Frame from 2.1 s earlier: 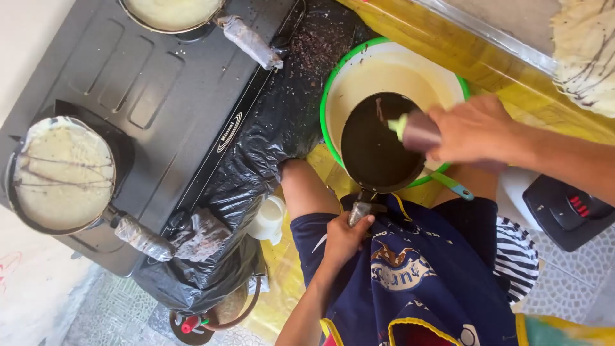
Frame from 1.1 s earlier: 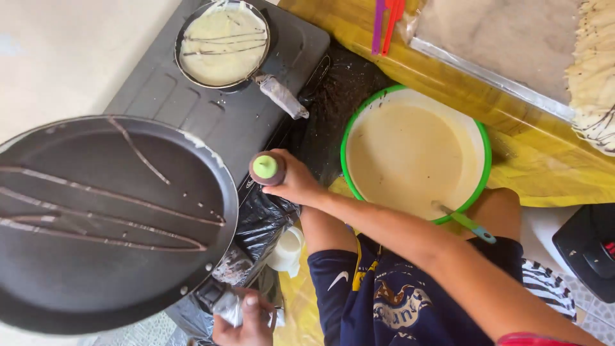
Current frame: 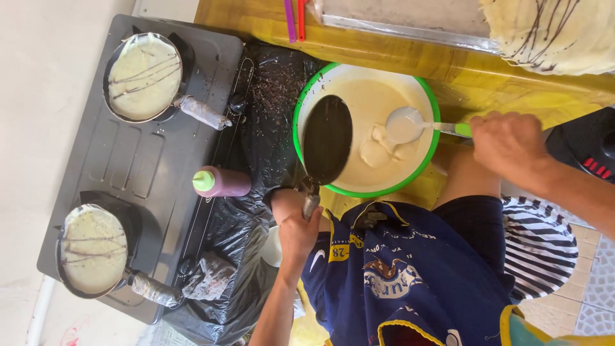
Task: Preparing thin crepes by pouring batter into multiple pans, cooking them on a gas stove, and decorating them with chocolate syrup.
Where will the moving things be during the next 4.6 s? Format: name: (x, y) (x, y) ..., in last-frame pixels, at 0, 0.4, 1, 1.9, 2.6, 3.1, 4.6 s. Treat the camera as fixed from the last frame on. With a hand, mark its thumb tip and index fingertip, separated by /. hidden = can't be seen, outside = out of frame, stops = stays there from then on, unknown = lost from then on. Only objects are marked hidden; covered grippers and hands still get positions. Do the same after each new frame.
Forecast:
black crepe pan with wrapped handle: (327, 140) (343, 131) (326, 128) (378, 136) (394, 110) (338, 126) (270, 86)
black crepe pan with wrapped handle: (144, 78) (144, 78) (144, 78) (144, 78) (144, 78) (144, 78) (136, 64)
ladle with green handle: (434, 126) (407, 135) (392, 107) (412, 123) (403, 121) (430, 142) hidden
thin crepe with chocolate stripes: (144, 78) (144, 78) (144, 78) (144, 78) (144, 78) (144, 78) (127, 62)
left hand: (319, 209)/(305, 223) (328, 185)/(324, 203) (327, 199)/(337, 208) (359, 194)/(347, 212) (385, 201)/(378, 213) (317, 188)/(302, 198) (283, 163)/(294, 178)
right hand: (492, 138)/(488, 138) (468, 159)/(457, 133) (459, 120)/(441, 111) (463, 157)/(455, 129) (475, 152)/(457, 135) (471, 166)/(461, 150) (181, 93)/(188, 107)

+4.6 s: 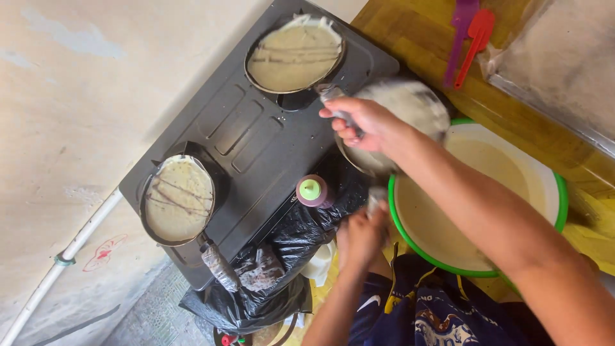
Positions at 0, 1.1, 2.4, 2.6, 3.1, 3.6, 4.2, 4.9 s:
black crepe pan with wrapped handle: (396, 120) (287, 62) stops
black crepe pan with wrapped handle: (294, 56) outside (417, 125) (544, 74) outside outside outside (249, 217)
chocolate syrup squeeze bottle with green cap: (314, 192) (314, 192) (314, 192) (314, 192) (314, 192) (314, 192) (314, 192) (337, 181)
thin crepe with chocolate stripes: (294, 56) hidden outside outside outside outside outside outside
thin crepe with chocolate stripes: (404, 113) (287, 62) stops
left hand: (383, 204)/(386, 223) (403, 214)/(430, 244) (451, 248)/(441, 248) (519, 220)/(498, 214) outside outside (560, 208)/(547, 215) (291, 304)/(300, 318)
right hand: (326, 103)/(323, 116) outside outside outside outside outside (568, 249)/(557, 237) (321, 197)/(347, 161)

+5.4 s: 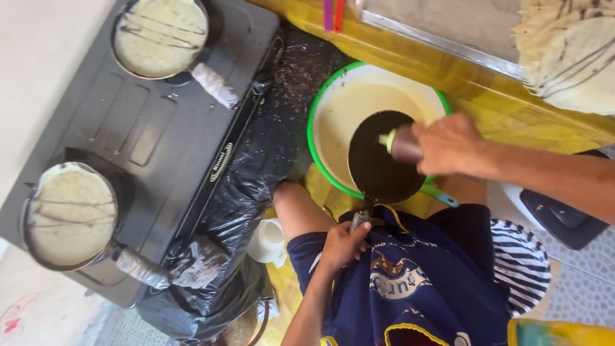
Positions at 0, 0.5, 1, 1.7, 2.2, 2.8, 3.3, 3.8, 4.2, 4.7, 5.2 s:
black crepe pan with wrapped handle: (387, 157) (388, 141) (91, 216) (338, 150) (353, 125) (346, 112) (346, 99) (399, 135) (418, 124) (434, 126) (392, 120)
chocolate syrup squeeze bottle with green cap: (418, 146) (470, 178) (255, 143) (240, 149) stops
ladle with green handle: (435, 193) (435, 193) (430, 185) (425, 176) (459, 136) (427, 108) (421, 113) (430, 123) (462, 114) (467, 115) (439, 167)
left hand: (368, 224)/(363, 239) (370, 214)/(362, 230) (226, 286)/(235, 288) (331, 221)/(328, 235) (327, 185)/(308, 194) (326, 165)/(326, 184) (357, 185)/(356, 196) (370, 172)/(362, 197) (379, 194)/(368, 213) (386, 200)/(379, 214) (342, 181)/(322, 192)
right hand: (418, 174)/(423, 141) (455, 198)/(463, 164) (255, 169)/(253, 125) (446, 177)/(443, 175) (522, 149)/(505, 132) (491, 123)/(475, 117) (504, 140)/(484, 126) (486, 164)/(481, 136) (514, 164)/(513, 135) (527, 163)/(526, 137) (469, 180)/(457, 167)

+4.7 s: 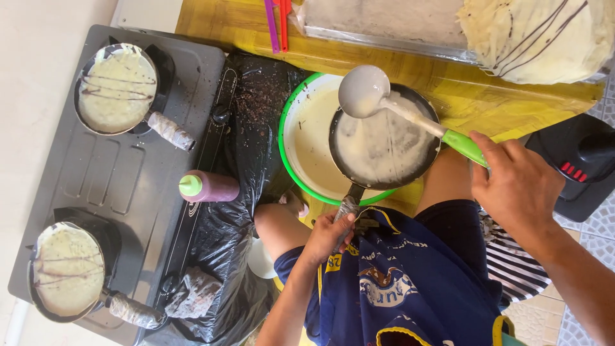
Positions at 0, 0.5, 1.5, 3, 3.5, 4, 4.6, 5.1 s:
black crepe pan with wrapped handle: (384, 136) (342, 137) (330, 133) (71, 272) stops
black crepe pan with wrapped handle: (66, 272) (66, 272) (66, 272) (326, 84) outside outside (169, 190) (157, 264)
ladle with green handle: (417, 118) (411, 167) hidden hidden (410, 182) stops
thin crepe with chocolate stripes: (67, 272) (67, 272) (67, 272) (326, 86) hidden hidden (531, 37) (531, 37)
left hand: (353, 215)/(350, 228) (306, 204)/(289, 218) (332, 207)/(323, 216) (86, 305)/(120, 276) unknown
right hand: (482, 159)/(475, 133) (441, 177)/(429, 164) (365, 193)/(356, 180) (405, 160)/(374, 152) outside outside (289, 218)/(292, 249) (202, 200)/(208, 163)

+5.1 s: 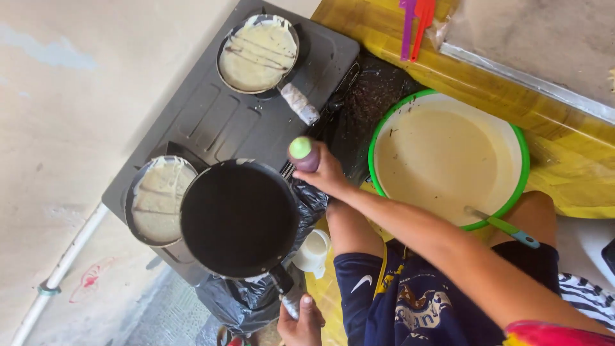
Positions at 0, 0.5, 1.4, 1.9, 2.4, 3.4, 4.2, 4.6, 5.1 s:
black crepe pan with wrapped handle: (239, 219) (419, 188) (279, 169) (321, 168) (410, 167) (415, 142) (476, 138) (488, 165) (509, 158)
chocolate syrup squeeze bottle with green cap: (305, 155) (458, 196) (386, 144) (346, 155) (311, 164) stops
ladle with green handle: (500, 225) (500, 225) (500, 225) (500, 225) (502, 188) (527, 142) (538, 159) (526, 169) (579, 143)
left hand: (306, 295)/(311, 302) (411, 266)/(401, 277) (332, 262)/(327, 265) (350, 271)/(348, 283) (393, 232)/(381, 244) (392, 193)/(392, 212) (433, 193)/(433, 211) (447, 223)/(428, 232) (460, 242)/(445, 250)
right hand: (294, 176)/(309, 143) (460, 222)/(459, 186) (379, 169)/(389, 128) (383, 193)/(387, 186) (527, 199)/(522, 204) (587, 184)/(580, 162) (610, 208)/(599, 179) (582, 216)/(580, 188) outside

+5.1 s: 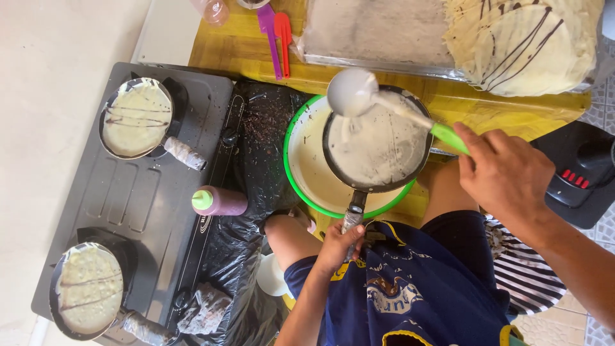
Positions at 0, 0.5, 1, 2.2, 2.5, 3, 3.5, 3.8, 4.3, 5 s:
black crepe pan with wrapped handle: (136, 118) (136, 118) (136, 118) (258, 21) (366, 68) outside outside (274, 72) (136, 301) (343, 181)
black crepe pan with wrapped handle: (377, 139) (332, 144) (344, 158) (145, 114) (139, 119) stops
chocolate syrup squeeze bottle with green cap: (221, 201) (221, 201) (221, 201) (221, 201) (221, 201) (221, 201) (221, 201) (221, 201) (209, 204) (364, 179)
ladle with green handle: (407, 114) (406, 180) (407, 189) (418, 194) stops
thin crepe with chocolate stripes: (136, 118) (136, 118) (136, 118) (257, 22) (366, 73) (422, 67) (480, 62) (516, 59) stops
left hand: (363, 226)/(357, 237) (302, 216)/(289, 230) (320, 222)/(313, 234) (192, 141)/(204, 149) (165, 158)/(193, 142) (322, 222)/(352, 228) (351, 204)/(362, 209) (353, 180)/(330, 150) (241, 323)/(244, 331) (351, 250)/(343, 266)
right hand: (471, 149)/(457, 126) (441, 192)/(431, 177) (427, 201)/(410, 187) (337, 78)/(326, 93) (429, 125)/(409, 132) outside outside (365, 144)/(348, 169) (218, 234)/(219, 186) (374, 198)/(373, 169)

